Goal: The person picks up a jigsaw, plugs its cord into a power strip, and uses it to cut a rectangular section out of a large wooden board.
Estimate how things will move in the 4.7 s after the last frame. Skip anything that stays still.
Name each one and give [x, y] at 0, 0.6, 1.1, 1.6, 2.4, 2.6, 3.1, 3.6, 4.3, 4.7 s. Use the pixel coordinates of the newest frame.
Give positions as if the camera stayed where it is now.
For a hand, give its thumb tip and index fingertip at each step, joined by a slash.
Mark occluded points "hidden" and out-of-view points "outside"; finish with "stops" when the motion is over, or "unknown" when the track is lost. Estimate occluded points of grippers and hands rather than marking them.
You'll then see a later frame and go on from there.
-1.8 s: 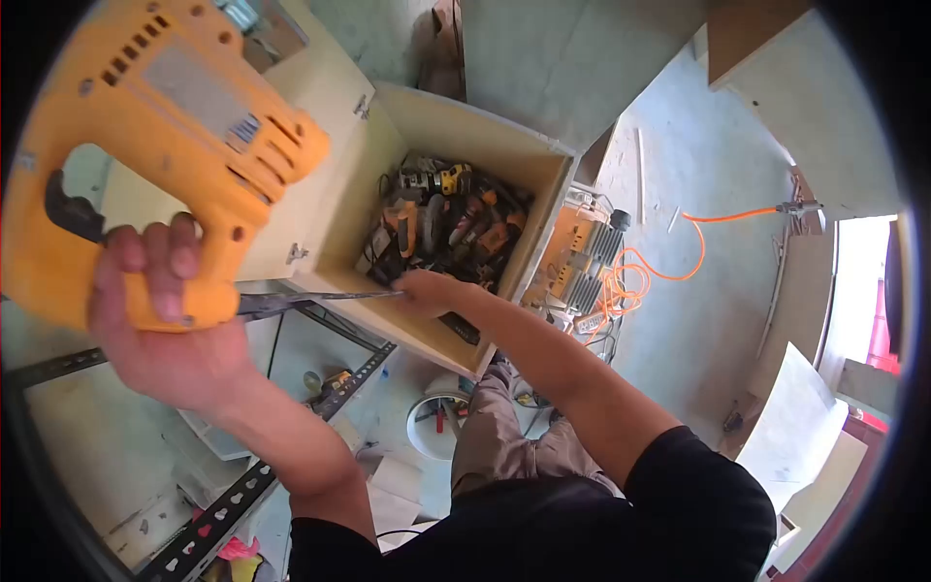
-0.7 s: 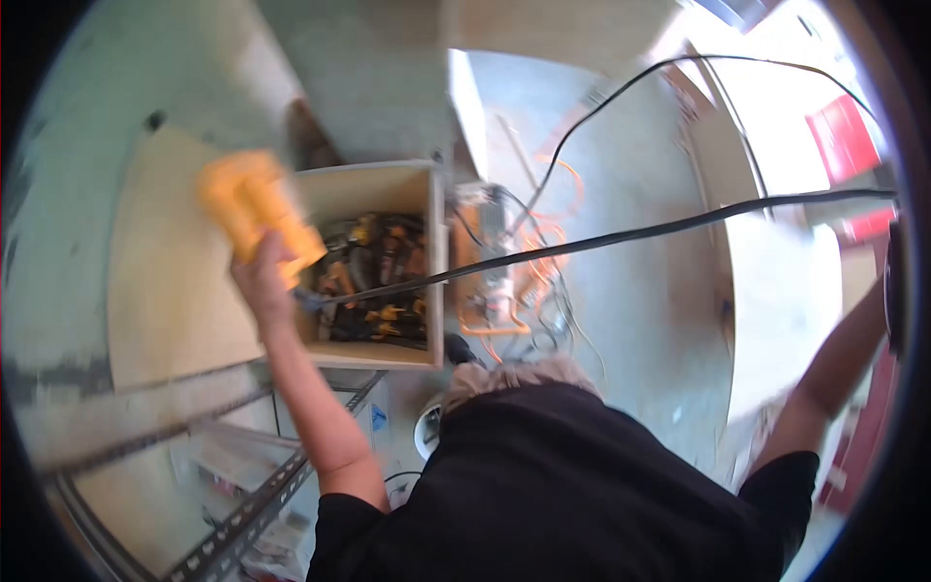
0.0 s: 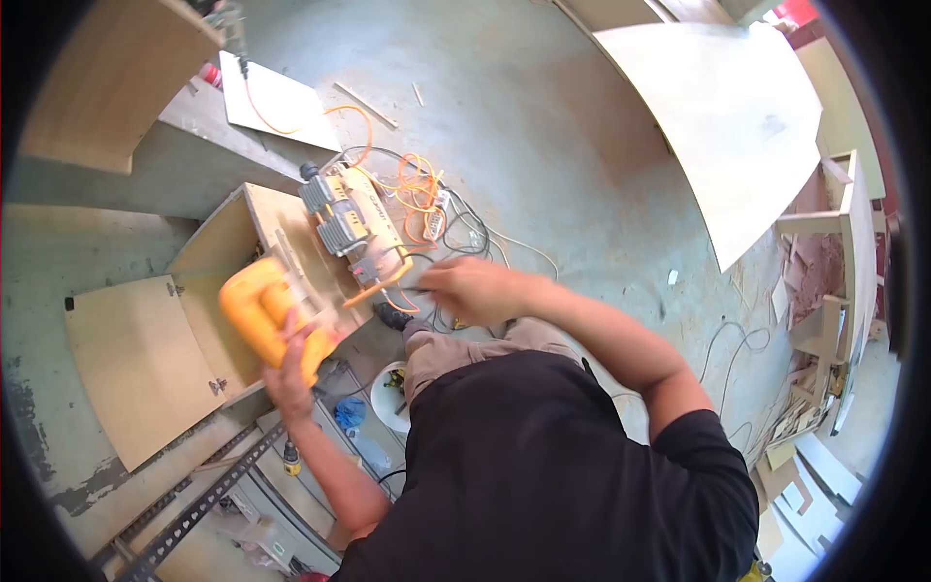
orange jigsaw: [276, 317] [506, 239] [381, 249] [316, 352] [341, 364] [342, 364] [347, 360] [355, 365] [393, 351] [513, 301]
black jigsaw power cord: [400, 291] [573, 331] [538, 338] [538, 359] [423, 297] [426, 284] [430, 277] [431, 278] [454, 271] [534, 252]
white power strip: [436, 215] [436, 215] [436, 215] [436, 215] [436, 215] [436, 213] [439, 210] [461, 209] [507, 207] [507, 207]
left hand: [296, 338]/[297, 326] [514, 267]/[506, 260] [389, 270]/[380, 267] [314, 369]/[309, 372] [342, 361]/[338, 366] [344, 360]/[340, 364] [351, 357]/[346, 362] [364, 359]/[358, 363] [404, 370]/[390, 368] [520, 342]/[517, 328]
right hand: [436, 300]/[420, 288] [625, 354]/[627, 358] [688, 342]/[683, 336] [595, 239]/[590, 228] [434, 222]/[439, 228] [433, 222]/[438, 227] [430, 217]/[432, 219] [463, 219]/[466, 221] [516, 282]/[517, 284] [591, 304]/[593, 297]

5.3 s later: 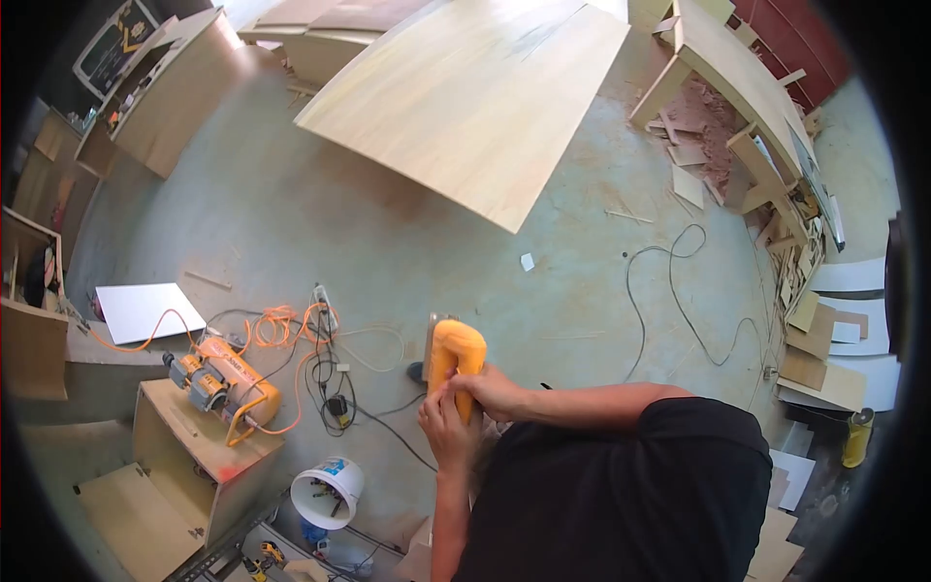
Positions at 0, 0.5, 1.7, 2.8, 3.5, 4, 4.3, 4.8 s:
orange jigsaw: [455, 364] [654, 251] [652, 140] [658, 182] [650, 192] [659, 174] [673, 139] [683, 129]
black jigsaw power cord: [390, 431] [535, 324] [522, 206] [554, 306] [570, 325] [657, 205] [672, 176] [687, 166]
large plywood board: [473, 102] [473, 102] [486, 78] [556, 142] [559, 144] [559, 132] [555, 135] [563, 140]
left hand: [476, 403]/[450, 387] [591, 346]/[584, 351] [462, 199]/[468, 217] [592, 339]/[589, 351] [611, 342]/[617, 367] [628, 257]/[625, 259] [626, 251]/[625, 255] [627, 252]/[628, 252]
right hand: [449, 383]/[448, 376] [655, 246]/[648, 245] [657, 132]/[655, 135] [657, 167]/[653, 177] [644, 177]/[637, 186] [658, 158]/[658, 165] [677, 129]/[676, 135] [692, 126]/[687, 126]

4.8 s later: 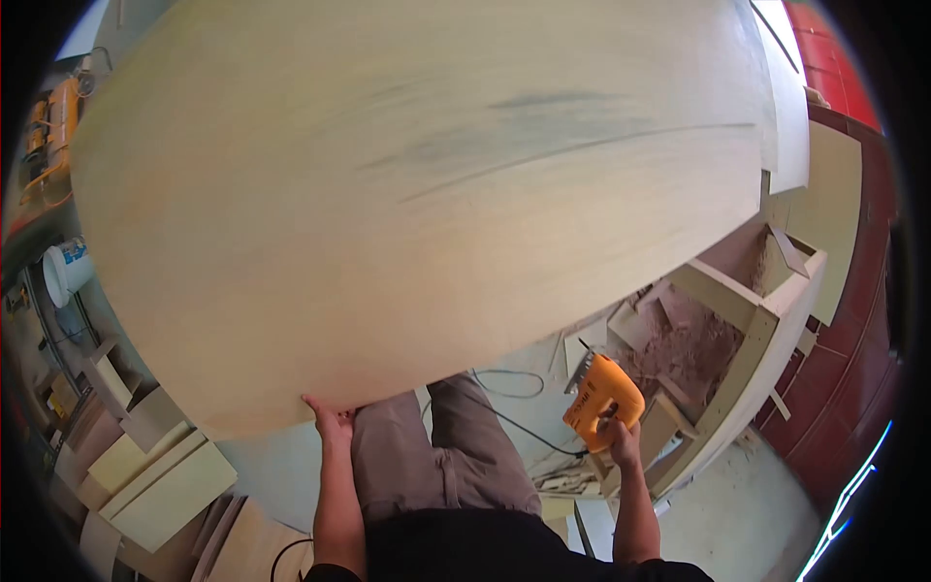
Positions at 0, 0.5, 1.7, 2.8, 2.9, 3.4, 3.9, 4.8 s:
orange jigsaw: [604, 400] [542, 393] [531, 390] [529, 387] [529, 387] [528, 385] stops
black jigsaw power cord: [524, 431] [501, 410] [501, 395] [497, 397] [496, 397] [495, 394] stops
large plywood board: [415, 182] [434, 232] [430, 240] stops
right hand: [612, 420]/[613, 407] [547, 427]/[548, 409] [537, 421]/[541, 410] [532, 413]/[538, 403] [532, 412]/[537, 403] [531, 410]/[537, 403] stops

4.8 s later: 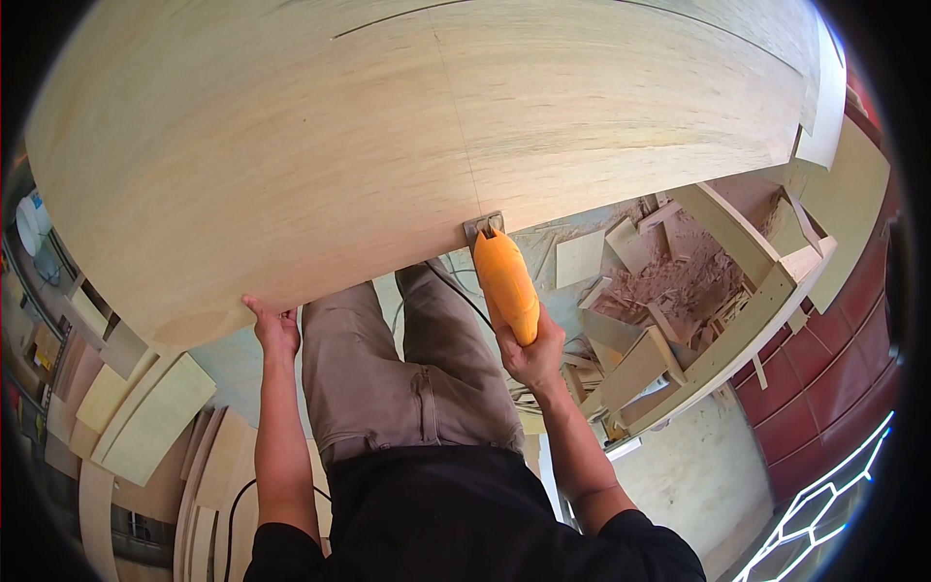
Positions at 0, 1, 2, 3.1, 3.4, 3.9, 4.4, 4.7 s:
orange jigsaw: [505, 284] [502, 275] [503, 267] [501, 255] [498, 250] [498, 244] [498, 237] [498, 234]
black jigsaw power cord: [460, 292] [460, 286] [460, 282] [458, 272] [458, 268] [459, 262] [457, 256] [459, 252]
right hand: [505, 321]/[515, 311] [502, 317]/[511, 308] [502, 308]/[512, 297] [500, 297]/[510, 286] [499, 293]/[509, 283] [498, 289]/[507, 278] [496, 281]/[506, 268] [496, 278]/[507, 265]

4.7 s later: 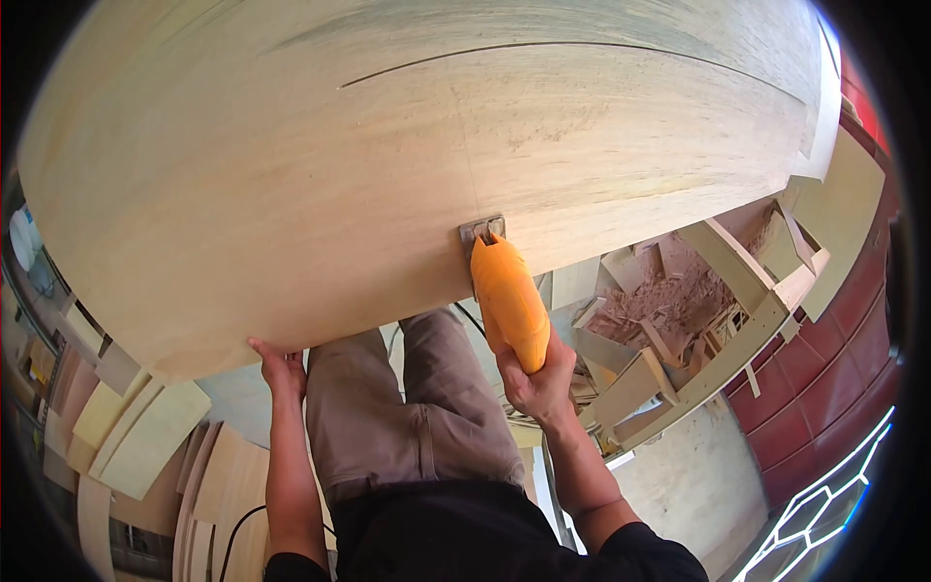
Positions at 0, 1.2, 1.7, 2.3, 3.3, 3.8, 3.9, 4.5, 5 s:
orange jigsaw: [509, 301] [508, 287] [505, 281] [504, 275] [503, 262] [503, 257] [503, 256] [503, 249] [502, 242]
black jigsaw power cord: [471, 319] [473, 306] [471, 300] [471, 295] hidden hidden hidden hidden hidden
right hand: [506, 345]/[518, 332] [505, 337]/[514, 318] [503, 333]/[512, 313] [501, 331]/[510, 310] [499, 323]/[509, 301] [498, 318]/[509, 296] [498, 318]/[509, 296] [496, 311]/[508, 290] [495, 305]/[506, 282]

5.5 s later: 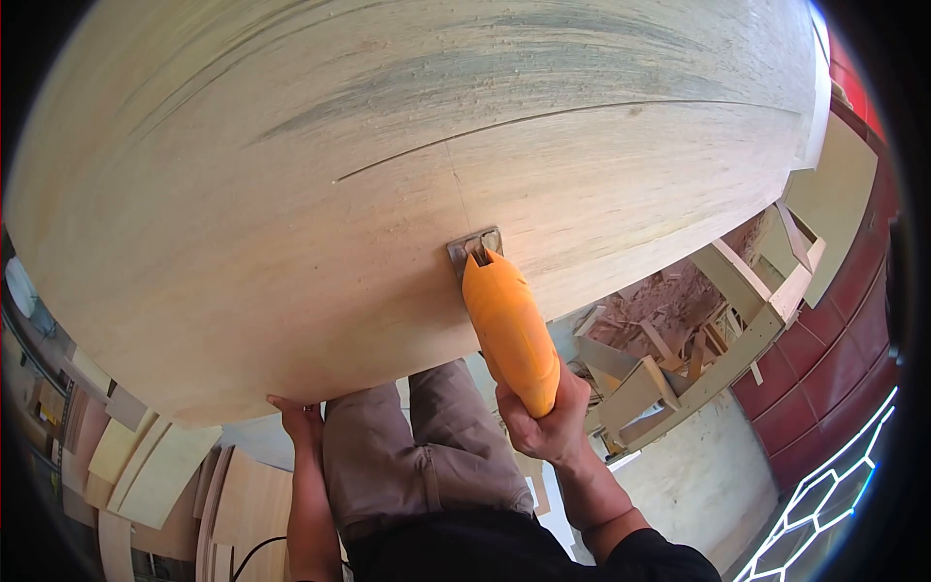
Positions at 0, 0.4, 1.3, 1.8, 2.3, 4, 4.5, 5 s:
orange jigsaw: [511, 330] [510, 326] [508, 317] [508, 313] [506, 307] [502, 285] [500, 280] [499, 273]
right hand: [505, 393]/[515, 374] [504, 389]/[516, 368] [500, 386]/[514, 361] [499, 383]/[514, 358] [496, 379]/[511, 354] [489, 367]/[507, 336] [489, 362]/[507, 327] [488, 357]/[507, 324]

